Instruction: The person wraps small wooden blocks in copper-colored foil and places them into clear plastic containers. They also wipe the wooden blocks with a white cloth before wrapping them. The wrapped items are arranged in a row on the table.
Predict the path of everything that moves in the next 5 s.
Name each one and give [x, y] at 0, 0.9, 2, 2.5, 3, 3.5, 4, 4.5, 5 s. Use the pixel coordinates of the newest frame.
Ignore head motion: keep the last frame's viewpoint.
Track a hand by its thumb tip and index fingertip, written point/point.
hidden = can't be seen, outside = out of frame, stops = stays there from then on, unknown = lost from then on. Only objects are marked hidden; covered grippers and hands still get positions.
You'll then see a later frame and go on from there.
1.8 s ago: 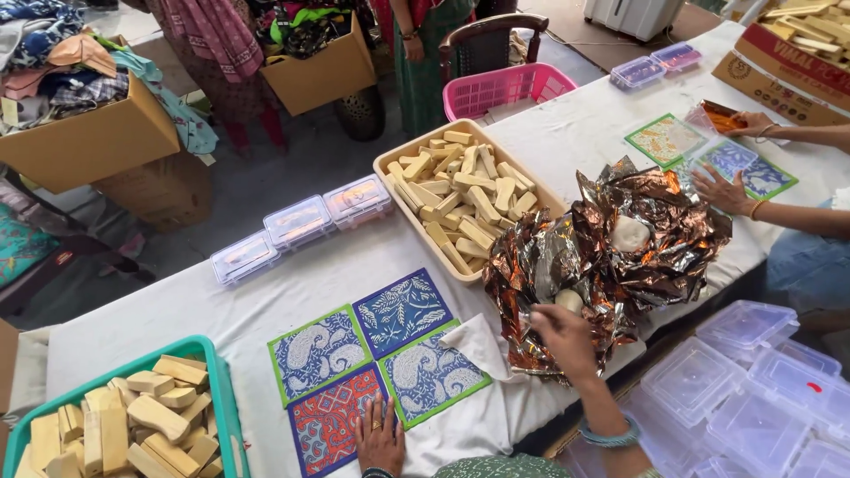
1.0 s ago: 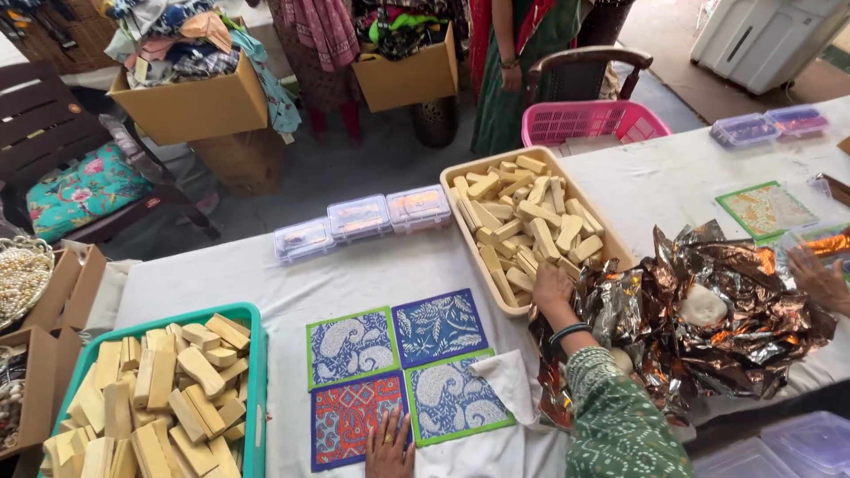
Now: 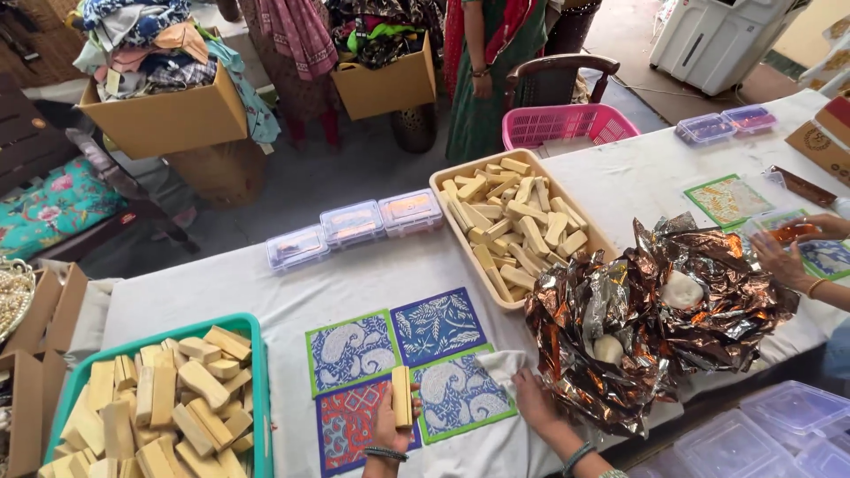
white wiping cloth: [505, 368] [418, 358] [396, 389] [403, 369] [413, 372] [409, 377] [420, 374] [410, 400] [415, 384]
wooden block with dark groove: [401, 396] hidden [404, 369] [401, 368] [398, 366] [395, 365] [397, 371] [399, 377] [417, 396]
left hand: [388, 384]/[405, 374] [406, 376]/[422, 368] [379, 379]/[412, 369] [389, 379]/[411, 368] [411, 383]/[423, 394] [385, 367]/[413, 359] [409, 380]/[424, 391] [379, 384]/[405, 374] [390, 385]/[422, 371]
right hand: [522, 394]/[510, 377] [417, 373]/[419, 365] [401, 410]/[399, 397] [411, 385]/[408, 373] [411, 370]/[410, 359] [410, 395]/[406, 369] [417, 363]/[418, 351] [414, 404]/[412, 377] [414, 404]/[406, 375]

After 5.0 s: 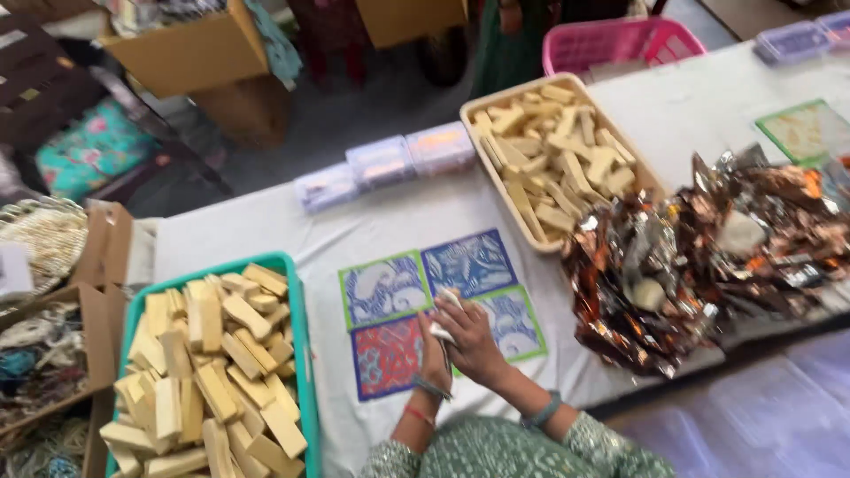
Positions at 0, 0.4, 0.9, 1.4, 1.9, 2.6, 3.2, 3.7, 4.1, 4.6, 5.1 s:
white wiping cloth: [445, 320] [452, 300] [440, 336] [441, 338] [440, 325] [439, 334] [475, 293] [452, 318] [468, 306] [462, 316] [446, 330]
wooden block with dark groove: [444, 332] [459, 347] [431, 308] [433, 304] [434, 301] [435, 297] [440, 299] [440, 307] [441, 319] [448, 333] [436, 306]
left hand: [419, 322]/[448, 309] [453, 325]/[463, 334] [407, 319]/[437, 306] [412, 320]/[434, 301] [429, 336]/[446, 323] [415, 314]/[441, 308] [416, 312]/[442, 309] [433, 314]/[432, 296] [452, 328]/[431, 301] [464, 335]/[447, 316] [431, 316]/[439, 304]
right hand: [445, 339]/[436, 311] [445, 300]/[448, 296] [437, 357]/[425, 331] [439, 352]/[430, 332] [436, 328]/[434, 300] [438, 349]/[429, 328] [468, 280]/[467, 280] [443, 315]/[449, 297] [458, 282]/[460, 286] [451, 299]/[457, 304] [445, 316]/[446, 300]

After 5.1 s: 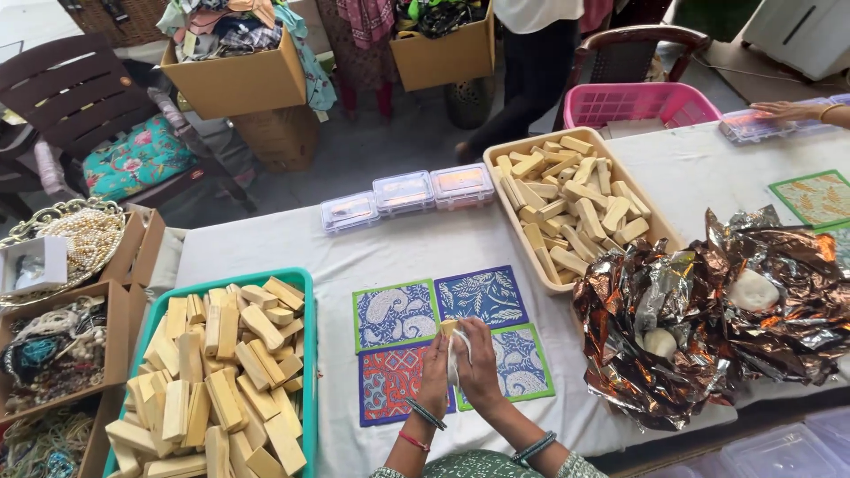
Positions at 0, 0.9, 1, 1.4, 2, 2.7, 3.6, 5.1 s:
white wiping cloth: [458, 353] [422, 372] [428, 349] [413, 389] [451, 322] [482, 316] [445, 331] [443, 321]
wooden block with dark groove: [449, 329] [431, 343] [436, 333] [422, 348] [446, 354] [464, 358] hidden [452, 365]
left hand: [444, 339]/[452, 328] [414, 342]/[430, 338] [424, 342]/[435, 334] [408, 340]/[424, 334] [462, 358]/[452, 337] [474, 370]/[466, 343] [451, 343]/[465, 367] [441, 335]/[454, 340]
right hand: [458, 338]/[460, 323] [440, 381]/[432, 355] [443, 359]/[437, 334] [438, 396]/[424, 375] [467, 334]/[461, 313] [492, 324]/[485, 320] [450, 326]/[450, 316] [452, 330]/[450, 318]

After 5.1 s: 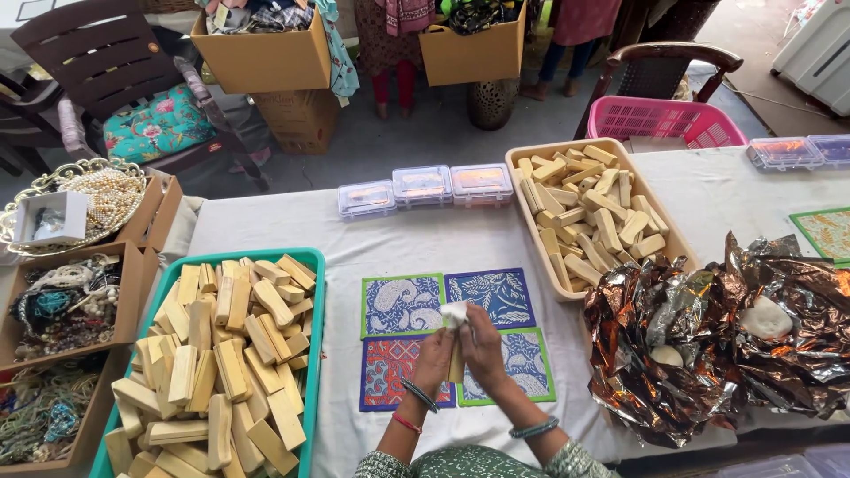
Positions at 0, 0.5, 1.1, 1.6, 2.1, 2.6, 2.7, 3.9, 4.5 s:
white wiping cloth: [454, 315] [441, 328] [461, 336] [449, 325] [448, 328] [444, 334] [461, 307] [478, 327] [496, 297]
wooden block with dark groove: [457, 358] [431, 319] [437, 334] [469, 311] [453, 305] [465, 313] [457, 332] [464, 339] [478, 337]
left hand: [449, 328]/[461, 334] [425, 318]/[440, 323] [416, 324]/[419, 322] [447, 332]/[458, 318] [442, 333]/[443, 314] [456, 347]/[450, 333] [458, 345]/[454, 335] [438, 325]/[436, 323] [485, 360]/[480, 332]
right hand: [462, 324]/[461, 312] [442, 351]/[446, 329] [464, 349]/[466, 329] [456, 348]/[454, 321] [457, 344]/[452, 322] [461, 340]/[455, 325] [474, 322]/[469, 304] [478, 343]/[471, 337] [493, 320]/[485, 318]

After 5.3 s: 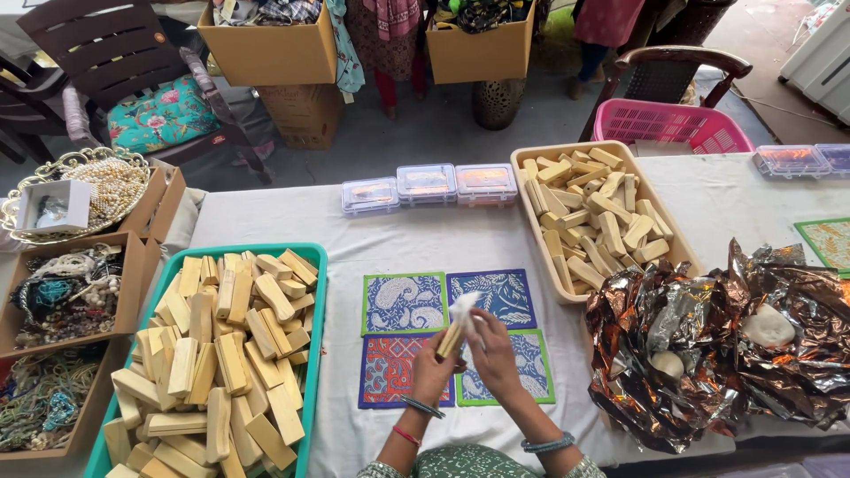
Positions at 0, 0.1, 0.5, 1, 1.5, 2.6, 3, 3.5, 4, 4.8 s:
white wiping cloth: [464, 312] [451, 328] [480, 347] [509, 362] hidden hidden hidden hidden [568, 267] [445, 368]
wooden block with dark groove: [450, 340] [447, 353] [394, 332] [377, 352] stops
pale wooden block: hidden hidden hidden hidden hidden hidden hidden hidden [585, 242] [452, 352]
left hand: [454, 348]/[450, 331] [458, 352]/[451, 337] [402, 340]/[385, 330] [380, 368]/[366, 356] [383, 379]/[366, 358] [383, 385]/[364, 360] [383, 383]/[365, 358] [382, 388]/[363, 358] [380, 385]/[360, 356] [437, 352]/[455, 356]
right hand: [468, 333]/[469, 317] [461, 340]/[461, 324] [483, 356]/[480, 350] [517, 368]/[516, 367] [553, 303]/[560, 310] [590, 270]/[606, 256] [585, 270]/[585, 257] [585, 272]/[587, 264] [575, 252]/[597, 236] [458, 348]/[459, 338]

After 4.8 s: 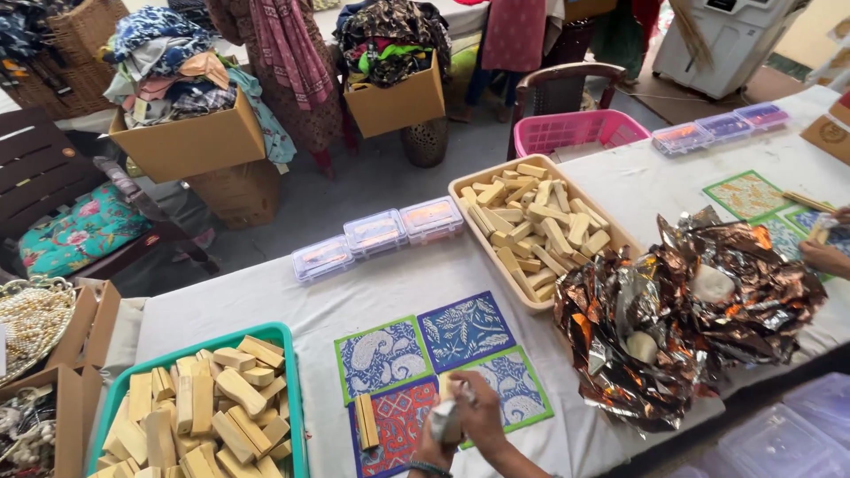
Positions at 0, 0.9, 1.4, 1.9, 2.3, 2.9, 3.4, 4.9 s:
white wiping cloth: [445, 416] [456, 396] [452, 378] [431, 461] [451, 402] [435, 377] [452, 395] [449, 404]
pale wooden block: [448, 396] [451, 405] [467, 423] [439, 406] [445, 382] [446, 409] hidden hidden
left hand: [433, 400]/[452, 398] [437, 398]/[449, 391] [453, 404]/[466, 403] [413, 398]/[431, 378] [432, 387]/[434, 361] [420, 376]/[444, 365] [428, 394]/[454, 386] [442, 399]/[466, 386]
right hand: [453, 391]/[451, 380] [462, 410]/[456, 394] [467, 386]/[461, 376] [457, 462]/[449, 456] [480, 387]/[473, 375] [444, 393]/[441, 370] [456, 391]/[457, 379] [460, 413]/[456, 393]

